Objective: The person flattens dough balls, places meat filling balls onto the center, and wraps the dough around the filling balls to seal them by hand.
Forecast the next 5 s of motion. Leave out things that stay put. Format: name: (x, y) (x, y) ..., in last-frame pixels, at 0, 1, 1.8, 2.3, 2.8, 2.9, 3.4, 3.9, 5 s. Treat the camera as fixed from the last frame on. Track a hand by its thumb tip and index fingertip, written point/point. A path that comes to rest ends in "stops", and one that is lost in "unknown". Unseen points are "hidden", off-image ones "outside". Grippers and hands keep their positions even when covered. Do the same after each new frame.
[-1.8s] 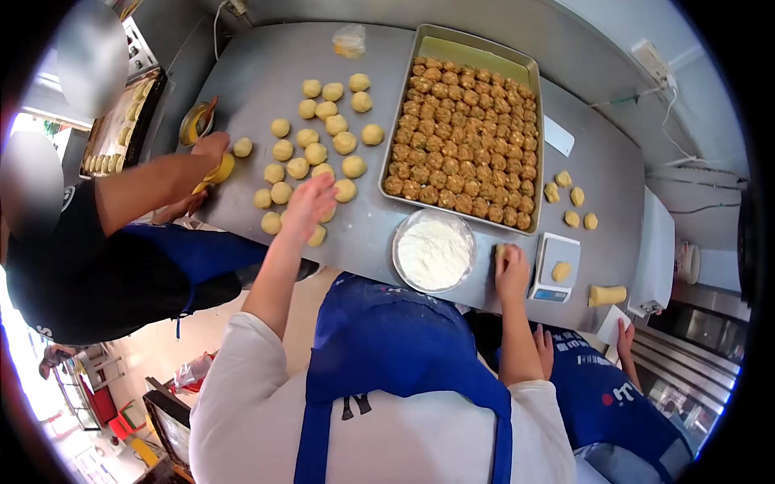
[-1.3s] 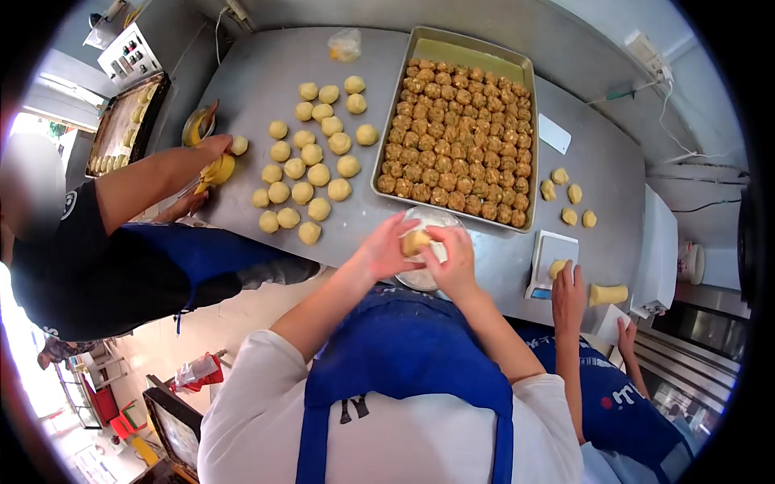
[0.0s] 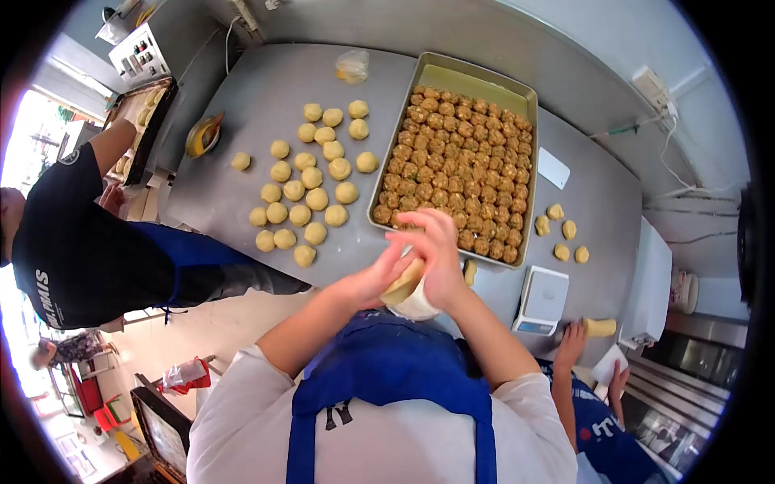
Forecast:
yellow dough piece: (403, 281) (360, 196) (436, 301) (468, 329) (463, 337) (469, 336) (466, 329) (449, 341) (382, 340)
meat filling ball: hidden (413, 105) (436, 276) (451, 285) (442, 298) (449, 293) (448, 280) (435, 288) (407, 295)
left hand: (391, 229)/(437, 239) (363, 212)/(368, 210) (422, 268)/(437, 256) (434, 273)/(454, 253) (436, 282)/(452, 260) (444, 281)/(457, 251) (441, 281)/(450, 242) (435, 287)/(435, 244) (362, 255)/(418, 246)
right hand: (407, 248)/(397, 237) (413, 119)/(417, 103) (414, 293)/(424, 251) (451, 299)/(452, 263) (454, 289)/(443, 267) (454, 284)/(450, 258) (468, 283)/(449, 265) (448, 291)/(432, 278) (387, 319)/(387, 271)

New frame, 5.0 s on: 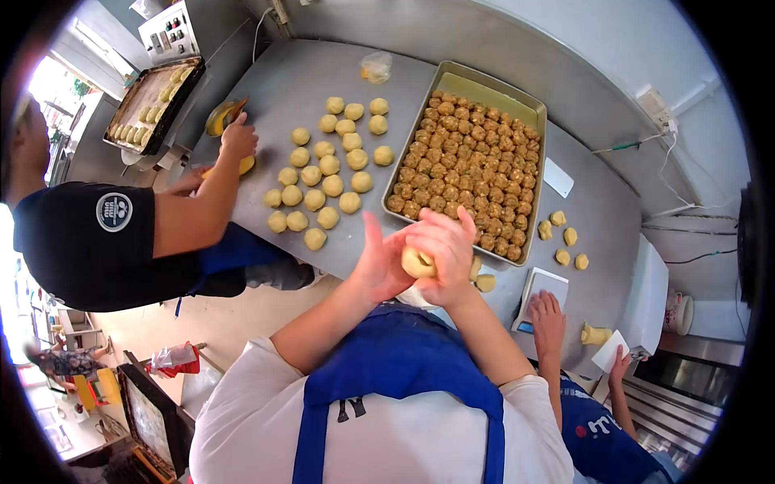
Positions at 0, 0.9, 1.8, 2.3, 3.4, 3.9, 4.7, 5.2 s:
yellow dough piece: (419, 260) (266, 170) hidden hidden hidden hidden hidden hidden
yellow dough piece: (486, 283) (487, 285) (404, 263) (406, 275) (386, 217) (389, 238) (428, 254) (436, 247)
meat filling ball: hidden hidden hidden hidden hidden (451, 85) (437, 252) (440, 257)
left hand: (386, 217)/(436, 219) (255, 166)/(267, 165) (415, 234)/(435, 240) (413, 203)/(462, 224) (385, 180)/(393, 180) (390, 190)/(400, 191) (432, 240)/(446, 234) (439, 243)/(453, 236)
right hand: (407, 276)/(409, 233) (478, 275)/(484, 269) (408, 269)/(421, 254) (414, 236)/(425, 199) (440, 85)/(444, 85) (446, 87)/(456, 83) (438, 257)/(440, 225) (435, 255)/(439, 229)

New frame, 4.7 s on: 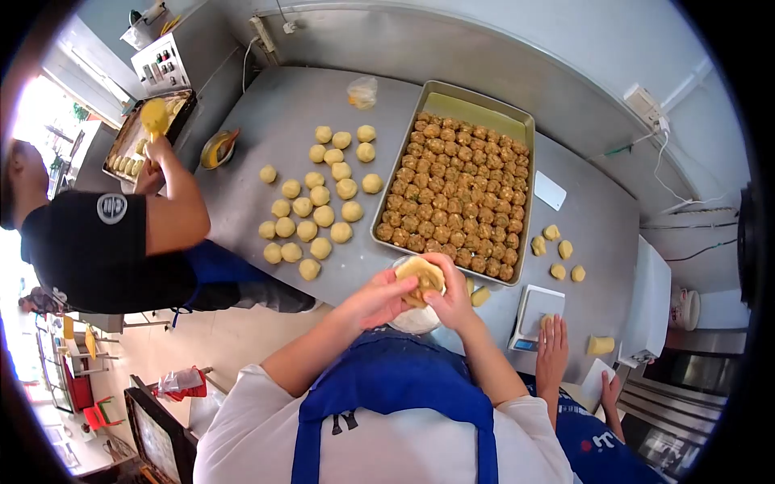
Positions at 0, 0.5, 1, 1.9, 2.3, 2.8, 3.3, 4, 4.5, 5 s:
yellow dough piece: (419, 280) (428, 293) (445, 289) (438, 291) (456, 288) (434, 288) (414, 289) (354, 280) (298, 232) (262, 199)
yellow dough piece: (480, 295) (480, 295) (480, 295) (480, 295) (480, 295) (480, 295) (480, 295) (480, 295) (463, 292) (444, 288)
meat filling ball: (419, 284) (422, 289) (441, 278) (436, 279) (454, 279) (435, 273) hidden hidden hidden hidden
left hand: (414, 273)/(429, 265) (419, 277)/(434, 267) (427, 270)/(446, 253) (427, 281)/(436, 248) (438, 278)/(447, 244) (427, 279)/(431, 246) (420, 286)/(417, 252) (364, 251)/(385, 253) (280, 198)/(284, 194) (385, 273)/(390, 266)
right hand: (419, 290)/(421, 257) (417, 287)/(419, 262) (442, 280)/(441, 255) (449, 276)/(444, 250) (461, 268)/(447, 262) (453, 277)/(433, 265) (437, 293)/(421, 263) (362, 283)/(357, 258) (463, 294)/(479, 281) (449, 295)/(455, 280)

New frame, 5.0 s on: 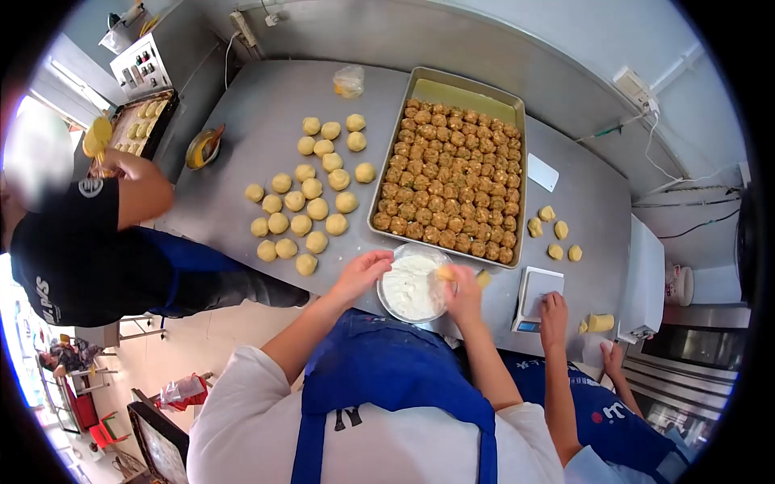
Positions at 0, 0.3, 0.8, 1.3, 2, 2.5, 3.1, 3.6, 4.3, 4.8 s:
yellow dough piece: (446, 275) (402, 280) (407, 301) (398, 287) (374, 205) (377, 223) (435, 266) (461, 284) (457, 284) (478, 266)
meat filling ball: hidden hidden hidden hidden hidden (418, 113) (438, 269) (456, 282) (459, 268) (461, 257)
left hand: (387, 263)/(391, 255) (395, 256)/(410, 256) (402, 247)/(435, 241) (377, 229)/(420, 229) (360, 203)/(375, 199) (372, 221)/(381, 221) (427, 258)/(438, 250) (441, 266)/(458, 259) (445, 254)/(458, 240) (447, 255)/(460, 230)
right hand: (452, 281)/(458, 266) (412, 284)/(416, 268) (393, 311)/(403, 243) (377, 244)/(378, 221) (390, 138)/(398, 128) (412, 123)/(420, 111) (425, 280)/(434, 250) (431, 288)/(444, 256) (453, 260)/(445, 240) (463, 262)/(451, 241)

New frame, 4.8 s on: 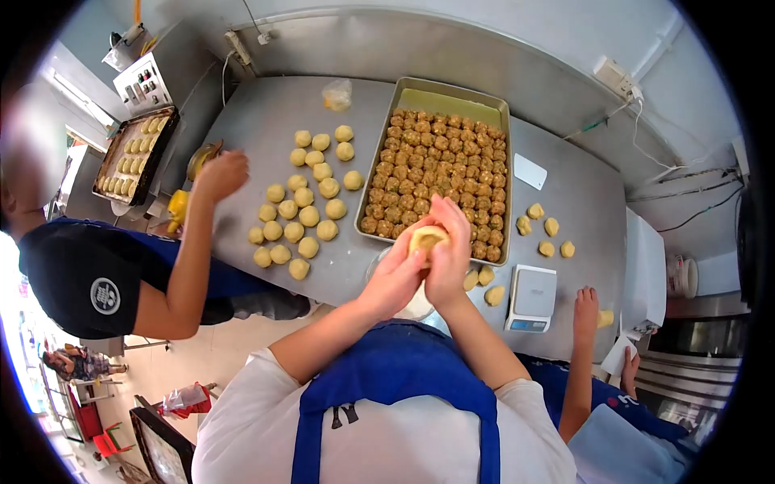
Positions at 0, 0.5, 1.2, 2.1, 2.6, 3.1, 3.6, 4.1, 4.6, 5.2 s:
yellow dough piece: (429, 243) (405, 247) (423, 256) (362, 279) (251, 197) (249, 186) stops
yellow dough piece: (486, 276) (486, 276) (486, 276) (486, 276) (484, 274) (421, 286) (410, 277) (392, 263) (382, 257) (365, 244)
meat filling ball: (427, 244) (402, 248) (429, 253) hidden hidden hidden hidden hidden hidden hidden
left hand: (414, 243)/(428, 221) (403, 251)/(401, 224) (404, 257)/(410, 224) (350, 246)/(372, 248) (244, 195)/(260, 192) (363, 252)/(378, 255) (386, 256)/(417, 266) (358, 240)/(400, 235) (355, 203)/(403, 204) (360, 227)/(368, 228)
right hand: (427, 248)/(415, 229) (415, 247)/(402, 228) (423, 248)/(406, 239) (354, 272)/(344, 250) (484, 271)/(495, 269) (418, 289)/(422, 283) (369, 287)/(374, 255) (381, 267)/(375, 242) (383, 227)/(379, 216) (406, 138)/(413, 125)

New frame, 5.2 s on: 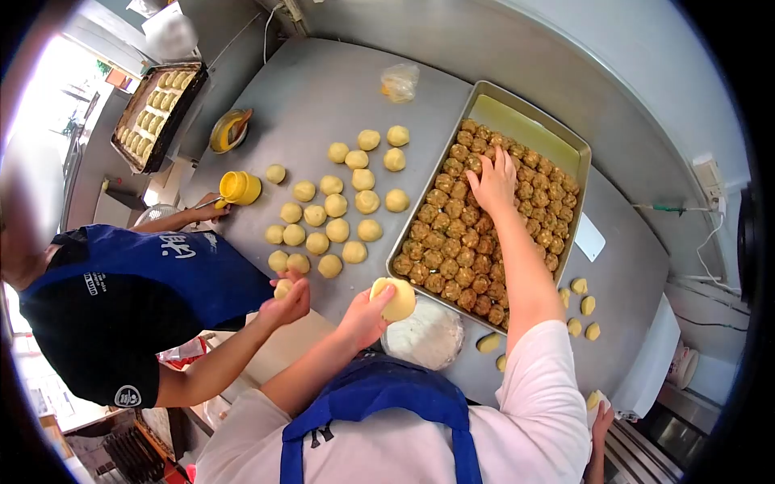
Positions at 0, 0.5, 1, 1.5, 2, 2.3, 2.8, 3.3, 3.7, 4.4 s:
yellow dough piece: (392, 299) (401, 309) (433, 380) (440, 407) (451, 412) (445, 416) (437, 421) (401, 412) (357, 410) (345, 416)
meat filling ball: hidden (452, 263) (437, 367) (441, 391) (453, 391) (446, 398) (440, 400) (415, 391) (378, 390) hidden
left hand: (391, 287)/(399, 285) (403, 297)/(413, 291) (429, 352)/(451, 339) (437, 382)/(461, 366) (440, 384)/(470, 362) (443, 388)/(469, 361) (433, 397)/(452, 356) (422, 389)/(427, 347) (376, 400)/(372, 350) (368, 385)/(392, 359)
right hand: (472, 171)/(484, 156) (446, 269)/(459, 243) (422, 385)/(448, 355) (437, 393)/(444, 369) (457, 397)/(460, 371) (456, 400)/(449, 376) (447, 410)/(438, 388) (424, 419)/(415, 382) (383, 402)/(363, 380) (361, 418)/(348, 392)

